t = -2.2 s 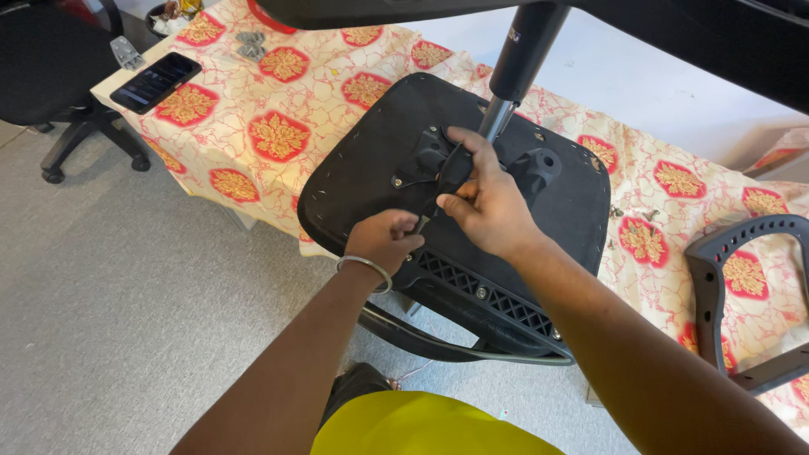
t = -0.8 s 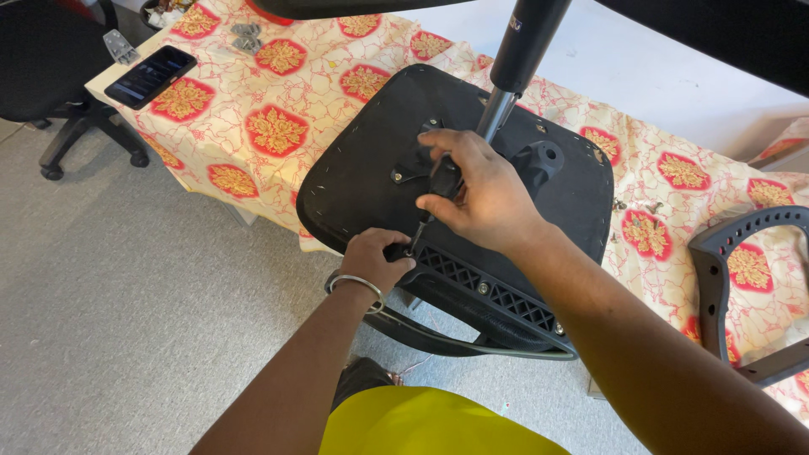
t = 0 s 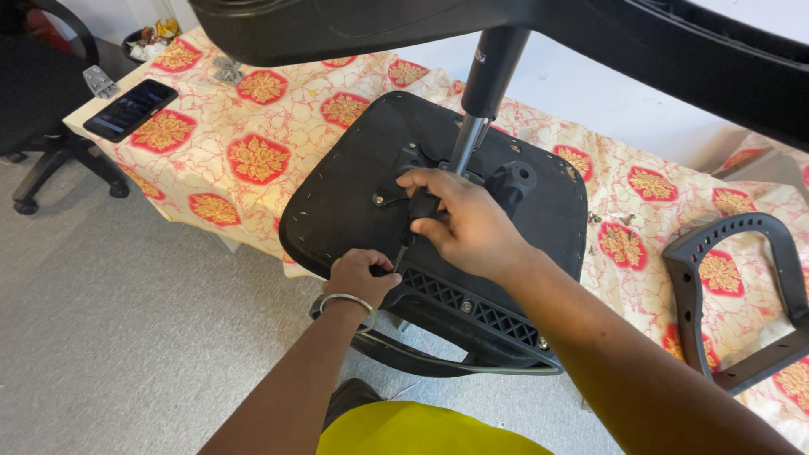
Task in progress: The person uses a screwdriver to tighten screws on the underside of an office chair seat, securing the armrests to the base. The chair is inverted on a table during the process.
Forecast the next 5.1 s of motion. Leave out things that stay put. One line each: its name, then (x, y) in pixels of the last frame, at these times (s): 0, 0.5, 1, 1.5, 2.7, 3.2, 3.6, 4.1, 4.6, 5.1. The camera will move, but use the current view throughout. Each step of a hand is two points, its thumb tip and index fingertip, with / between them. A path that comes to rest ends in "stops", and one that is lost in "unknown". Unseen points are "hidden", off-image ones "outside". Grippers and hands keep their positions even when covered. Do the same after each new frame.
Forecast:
black-handled screwdriver: (416, 222) (414, 219) (418, 224) (421, 220) (405, 217) (401, 225) (396, 226) (400, 218) (406, 219) (407, 220)
left hand: (397, 281)/(388, 272) (396, 281)/(391, 271) (396, 279)/(392, 273) (401, 279)/(393, 272) (402, 280)/(390, 268) (398, 272)/(389, 270) (396, 271)/(391, 266) (408, 309)/(380, 261) stops
right hand: (412, 228)/(402, 180) (415, 223)/(391, 172) (426, 233)/(405, 192) (415, 227)/(411, 176) (389, 240)/(408, 196) (396, 242)/(377, 204) (407, 239)/(363, 209) (384, 225)/(388, 183) (386, 228)/(403, 185) (399, 231)/(403, 193)

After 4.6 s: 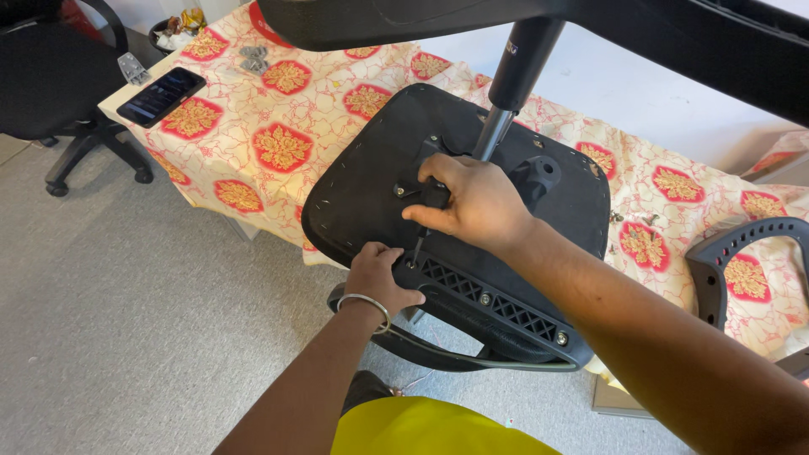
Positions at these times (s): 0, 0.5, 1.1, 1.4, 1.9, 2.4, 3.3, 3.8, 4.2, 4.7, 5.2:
black-handled screwdriver: (429, 210) (430, 211) (422, 211) (432, 208) (423, 223) (413, 232) (420, 213) (423, 216) (425, 218) (422, 208) (427, 210)
left hand: (419, 301)/(398, 252) (419, 302)/(399, 252) (421, 303)/(400, 252) (422, 303)/(399, 252) (424, 284)/(406, 256) (419, 271)/(407, 269) (416, 270)/(406, 266) (419, 278)/(403, 253) (423, 302)/(404, 252) stops
right hand: (408, 218)/(426, 176) (421, 222)/(426, 184) (423, 217)/(408, 190) (424, 227)/(435, 177) (421, 243)/(407, 209) (431, 253)/(388, 228) (406, 217)/(418, 178) (430, 226)/(401, 195) (441, 224)/(415, 203) (417, 219)/(413, 176) (430, 221)/(407, 173)

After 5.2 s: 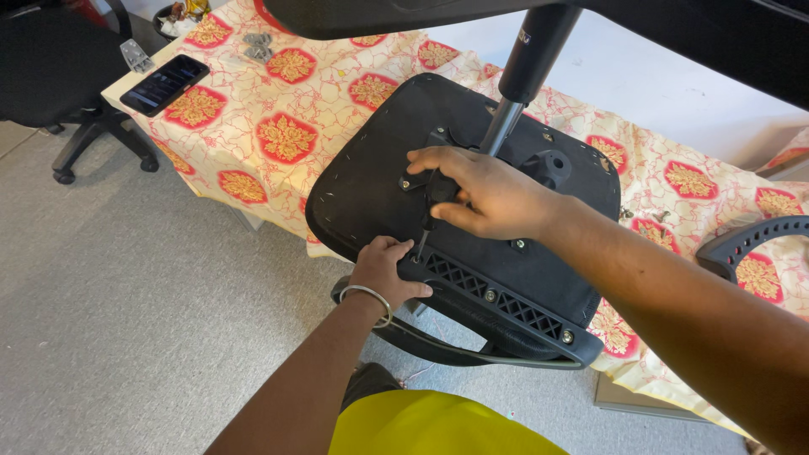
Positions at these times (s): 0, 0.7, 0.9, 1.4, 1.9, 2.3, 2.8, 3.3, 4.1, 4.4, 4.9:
left hand: (428, 295)/(408, 245) (428, 296)/(411, 245) (429, 297)/(412, 246) (428, 297)/(412, 246) (428, 297)/(410, 247) (427, 298)/(410, 247) (428, 300)/(412, 248) (428, 297)/(411, 247) (430, 298)/(411, 247) (429, 298)/(415, 253) (427, 298)/(414, 262)
right hand: (438, 216)/(416, 167) (436, 218)/(445, 176) (426, 211)/(448, 169) (445, 223)/(435, 196) (412, 222)/(424, 178) (445, 216)/(421, 187) (432, 232)/(436, 185) (428, 226)/(396, 195) (429, 222)/(424, 176) (434, 230)/(411, 204) (451, 221)/(455, 203)

